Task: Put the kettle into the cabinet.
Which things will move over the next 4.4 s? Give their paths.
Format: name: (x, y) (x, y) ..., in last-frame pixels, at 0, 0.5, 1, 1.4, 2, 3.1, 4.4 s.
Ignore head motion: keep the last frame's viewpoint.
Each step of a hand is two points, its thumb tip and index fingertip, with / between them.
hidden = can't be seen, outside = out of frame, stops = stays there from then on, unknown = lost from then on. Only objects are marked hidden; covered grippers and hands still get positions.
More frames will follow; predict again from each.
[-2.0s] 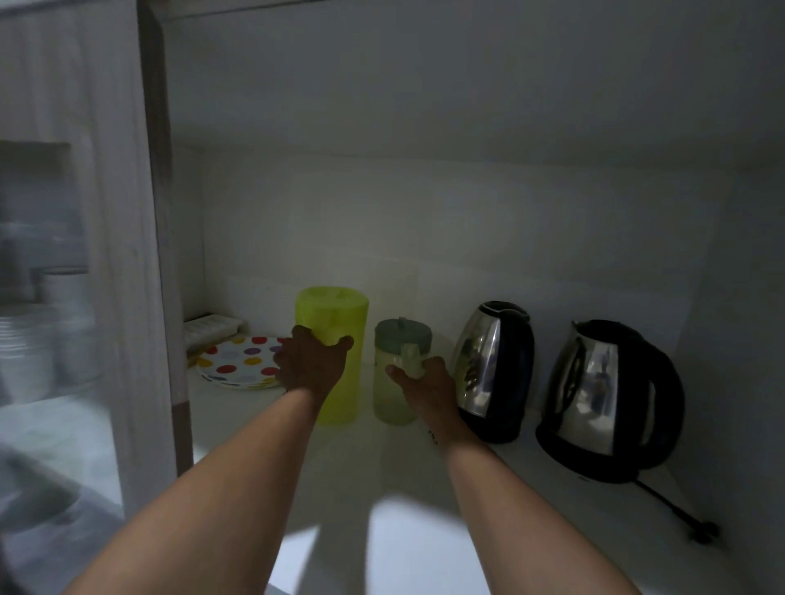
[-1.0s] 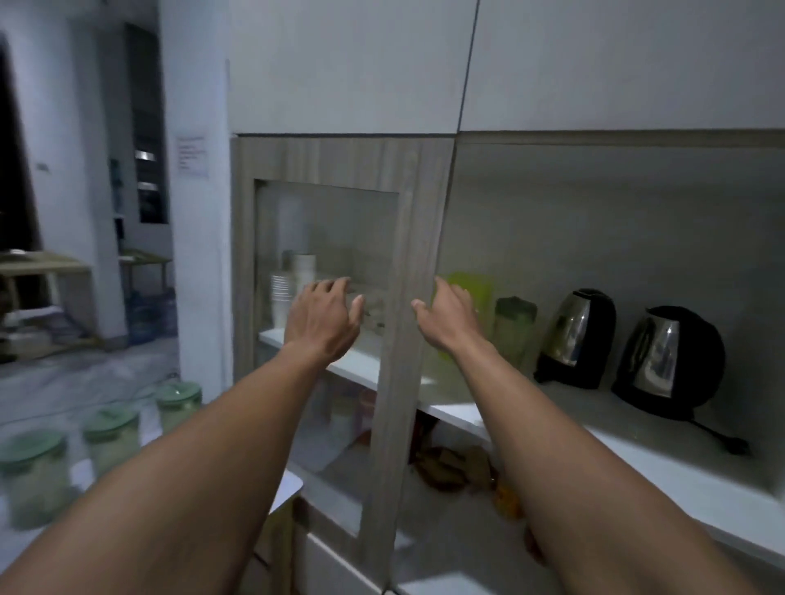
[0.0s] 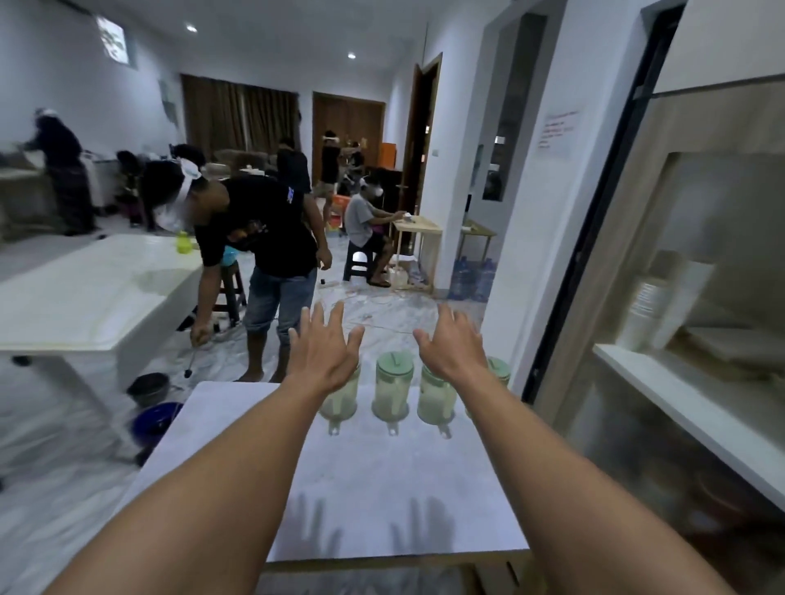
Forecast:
translucent pitcher with green lid: (340, 394) (340, 394) (340, 394) (340, 372) (331, 343) (452, 312) hidden
translucent pitcher with green lid: (392, 384) (392, 384) (392, 384) (393, 385) (387, 366) (567, 371) hidden
left hand: (359, 323)/(337, 299) (333, 354)/(313, 338) (348, 387)/(327, 382) (343, 385)/(341, 393) (334, 350)/(331, 361) (463, 300)/(460, 316) unknown
right hand: (419, 327)/(442, 306) (382, 361)/(398, 345) (384, 386)/(402, 383) (385, 388)/(387, 393) (384, 365)/(387, 370) (571, 361)/(571, 375) unknown

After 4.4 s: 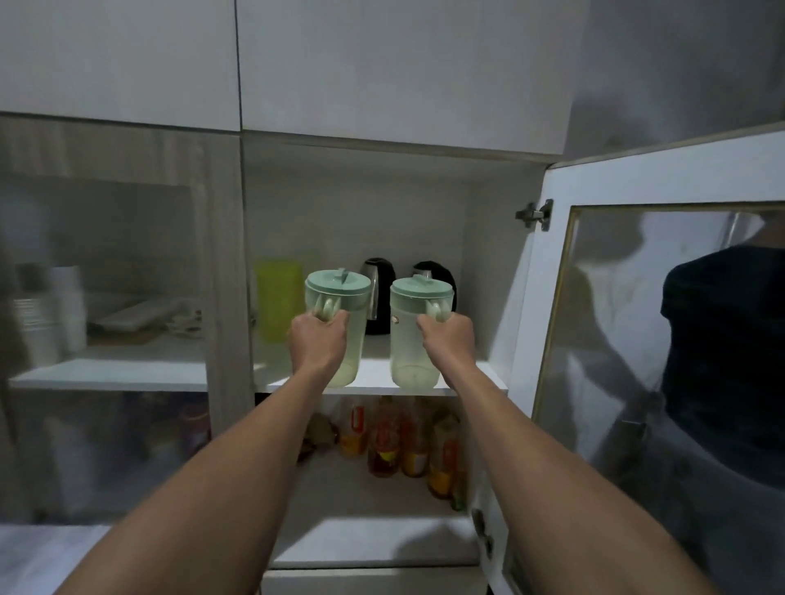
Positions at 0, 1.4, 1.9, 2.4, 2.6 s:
translucent pitcher with green lid: (337, 326) (317, 312) stops
translucent pitcher with green lid: (418, 330) (364, 298) stops
left hand: (342, 313)/(343, 327) (317, 305)/(318, 316) (324, 302)/(314, 314) (306, 296)/(286, 300) (261, 299)/(241, 304)
right hand: (422, 320)/(426, 332) (354, 307)/(355, 316) (350, 306)/(360, 313) (352, 288)/(373, 279) (316, 289)/(334, 276)

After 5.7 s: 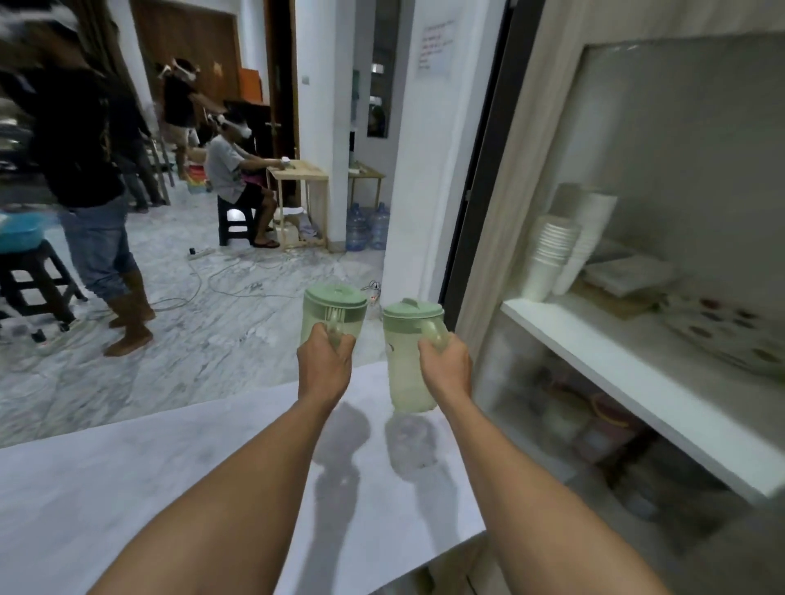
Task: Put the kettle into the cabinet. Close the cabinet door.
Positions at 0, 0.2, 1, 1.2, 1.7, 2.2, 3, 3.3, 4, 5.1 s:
translucent pitcher with green lid: (332, 329) (348, 323) (654, 441) outside hidden hidden hidden outside outside outside
translucent pitcher with green lid: (413, 355) (435, 361) outside hidden hidden hidden hidden hidden hidden hidden
left hand: (343, 336)/(338, 342) (354, 335)/(348, 342) outside/(774, 547) unknown
right hand: (424, 342)/(425, 345) (452, 351)/(450, 358) unknown

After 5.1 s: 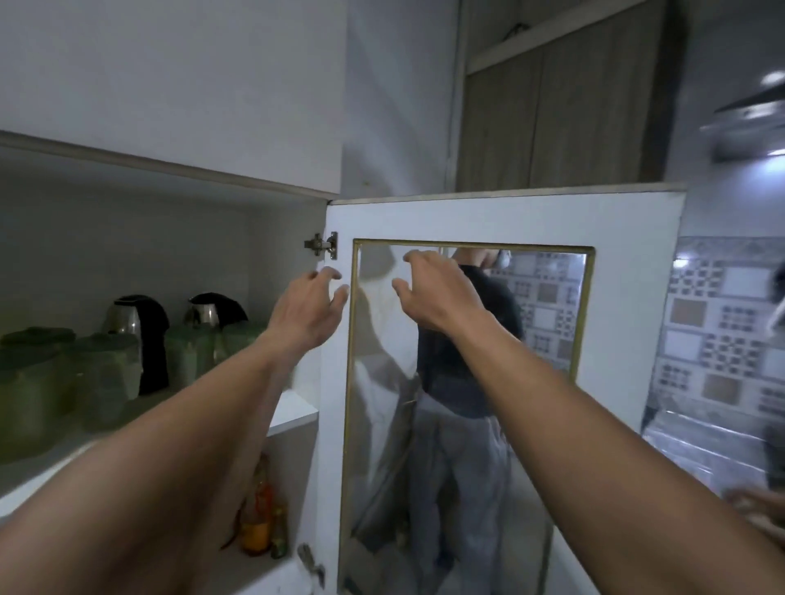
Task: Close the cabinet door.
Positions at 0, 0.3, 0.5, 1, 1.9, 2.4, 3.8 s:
wooden cabinet door with glass panel: (478, 411) (478, 411) (478, 411) (497, 400) (242, 465) (174, 422) (187, 360)
left hand: (344, 284)/(338, 277) (456, 237)/(450, 224) (519, 204)/(515, 186) (565, 212)/(554, 185) outside/(172, 79) outside (11, 236)/outside
right hand: (401, 278)/(413, 267) (526, 221)/(533, 206) (585, 202)/(594, 182) (653, 206)/(645, 198) (227, 130)/(210, 167) (39, 219)/(77, 149) (113, 234)/(132, 188)

